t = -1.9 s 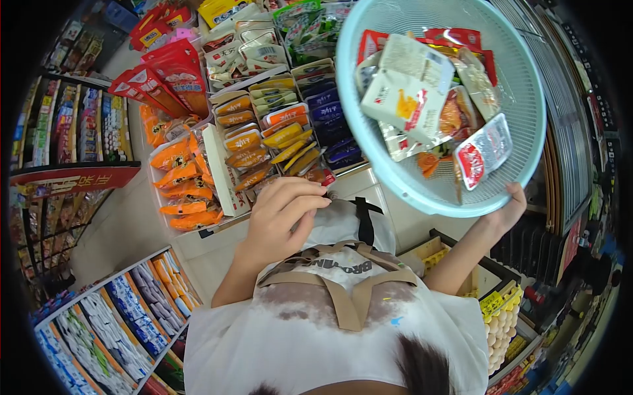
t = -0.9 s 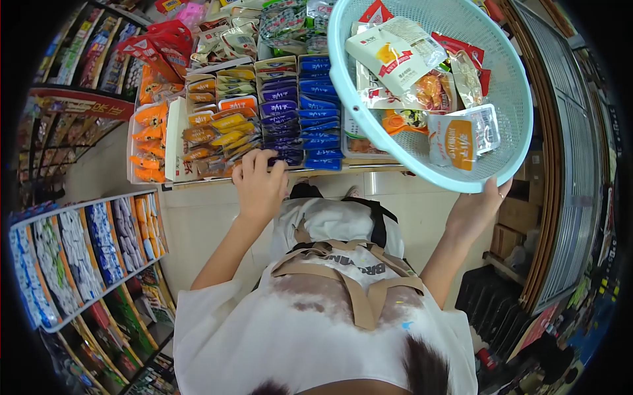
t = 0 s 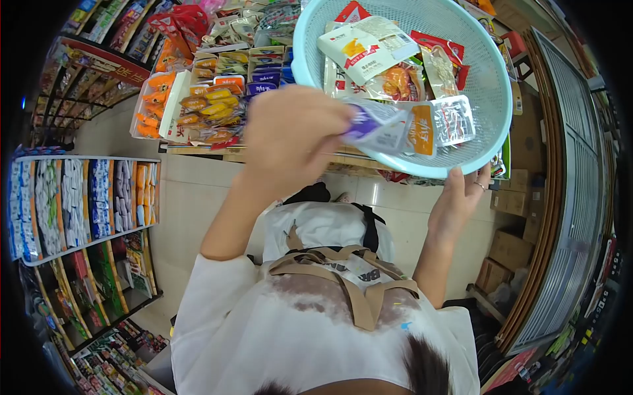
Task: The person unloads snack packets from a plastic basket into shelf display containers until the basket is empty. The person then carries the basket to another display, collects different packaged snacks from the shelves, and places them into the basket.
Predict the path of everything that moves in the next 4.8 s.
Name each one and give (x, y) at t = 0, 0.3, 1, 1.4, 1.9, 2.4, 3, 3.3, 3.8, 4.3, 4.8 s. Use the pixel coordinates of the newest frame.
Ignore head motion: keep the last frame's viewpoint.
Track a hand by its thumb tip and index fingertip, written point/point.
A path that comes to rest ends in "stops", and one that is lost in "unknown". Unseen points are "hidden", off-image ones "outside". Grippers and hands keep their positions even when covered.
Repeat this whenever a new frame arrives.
light blue plastic basket with snacks: (403, 75) (407, 81) (401, 80) (403, 80) (437, 86) (475, 82) (496, 104) (525, 134) (496, 140) (503, 153) (510, 166)
small purple and white snack packet: (376, 125) (365, 121) (368, 124) (371, 126) (419, 137) (445, 116) (469, 140) (488, 160) (480, 171) (472, 182) (464, 193)
small blue and clear snack packet: (291, 141) (291, 141) (291, 141) (301, 55) (466, 132) (484, 128) (500, 149) (518, 180) hidden hidden hidden
clear snack pouch with white and green top: hidden hidden hidden hidden hidden (397, 84) (421, 89) (407, 28) (503, 160) (502, 184) (500, 198)
silver and magenta snack pouch: hidden hidden hidden hidden hidden (406, 32) (406, 32) (406, 32) (406, 32) (406, 32) (414, 43)
left hand: (334, 138)/(340, 125) (315, 128)/(329, 109) (280, 144)/(281, 140) (249, 92)/(226, 82) (279, 94)/(284, 77) (324, 109)/(327, 94) (394, 107)/(396, 101) outside (471, 178)/(483, 176) (403, 62)/(412, 58) (395, 49)/(392, 47)
right hand: (455, 165)/(483, 150) (458, 167)/(482, 152) (468, 167)/(485, 151) (463, 154)/(484, 140) (503, 169)/(511, 146) (511, 158)/(531, 150) (520, 188)/(527, 175) (529, 223)/(537, 210) (515, 233)/(523, 215) unknown

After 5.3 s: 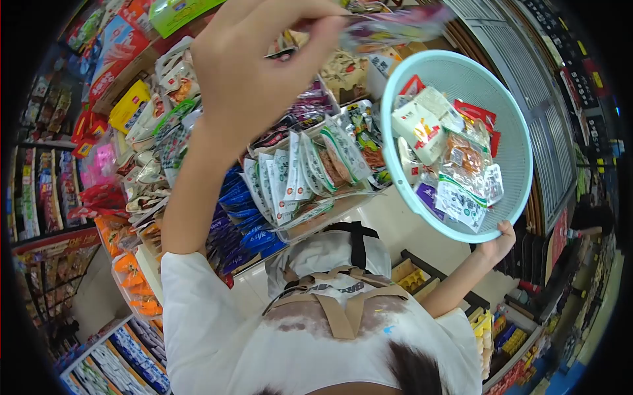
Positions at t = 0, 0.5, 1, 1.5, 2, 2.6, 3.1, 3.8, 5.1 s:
light blue plastic basket with snacks: (457, 146) (460, 145) (490, 141) (494, 146) (499, 133) (467, 128) (462, 129) (462, 129) (474, 136)
small purple and white snack packet: (428, 198) (438, 201) (478, 184) (482, 190) (485, 177) (463, 185) (462, 186) (468, 188) (480, 193)
clear snack pouch with white and green top: (462, 181) (466, 147) (495, 139) (498, 146) (502, 132) (485, 126) (481, 126) (478, 121) hidden
silver and magenta snack pouch: (396, 28) (477, 183) (505, 167) (508, 174) (512, 161) (484, 157) (478, 156) (482, 155) (492, 166)
silver and green snack pouch: hidden hidden (430, 122) (430, 122) (452, 123) (504, 105) (462, 107) (460, 107) (473, 104)
tan illustrated snack pouch: (344, 75) (344, 75) (344, 75) (344, 75) (344, 75) (344, 75) (344, 75) (429, 38) (470, 124)
left hand: (333, 30)/(335, 22) (400, 191)/(428, 168) (427, 185)/(424, 174) (444, 157)/(445, 128) (452, 133)/(454, 123) (482, 160)/(498, 133) (361, 76)/(358, 52) (450, 48)/(451, 46) (393, 76)/(374, 57)
right hand: (498, 225)/(500, 198) (506, 215)/(504, 190) (529, 189)/(525, 170) (529, 196)/(525, 178) (534, 185)/(532, 168) (517, 175)/(511, 151) (512, 167)/(506, 142) (507, 157)/(501, 136) (518, 167)/(512, 142)

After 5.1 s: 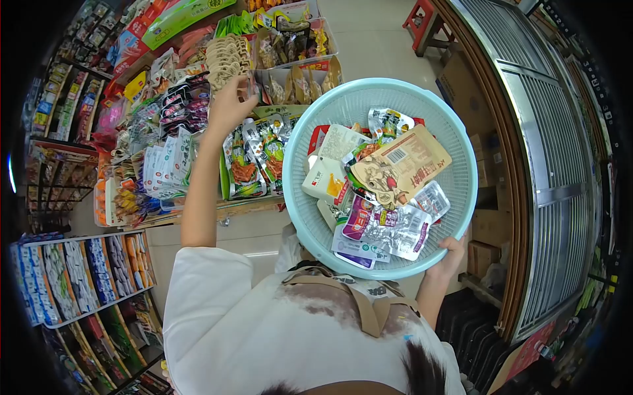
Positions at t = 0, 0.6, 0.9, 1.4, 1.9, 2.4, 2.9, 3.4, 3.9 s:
light blue plastic basket with snacks: (380, 179) (380, 180) (380, 180) (380, 180) (387, 176) (451, 190) (484, 177) (470, 76) (418, 20)
small purple and white snack packet: (355, 253) (351, 253) (351, 254) (355, 254) (368, 253) (432, 263) (462, 235) (477, 127) (456, 58)
silver and magenta snack pouch: (386, 226) (383, 229) (382, 229) (384, 229) (394, 225) (455, 238) (482, 216) (486, 107) (450, 39)
silver and green snack pouch: (383, 133) (385, 135) (385, 135) (390, 134) (387, 136) (454, 152) (486, 150) (461, 55) (401, 10)
tan illustrated snack pouch: (401, 166) (401, 170) (400, 170) (406, 160) (395, 163) (459, 176) (492, 174) (478, 78) (418, 20)
gold and clear snack pouch: (331, 75) (340, 75) (347, 60) (419, 184) (426, 180) (486, 198) (512, 189) (499, 77) (438, 10)
left hand: (258, 94)/(247, 76) (349, 79)/(332, 73) (347, 44)/(336, 46) (356, 191)/(382, 179) (309, 181)/(304, 168) (385, 195)/(382, 180) (437, 161)/(434, 151) (426, 80)/(420, 75) (401, 41)/(386, 40)
right hand: (440, 244)/(456, 207) (434, 248)/(447, 215) (434, 246)/(448, 215) (437, 243)/(447, 213) (445, 236)/(452, 203) (493, 249)/(498, 218) (515, 238)/(516, 215) (523, 115)/(519, 105) (474, 28)/(464, 22)

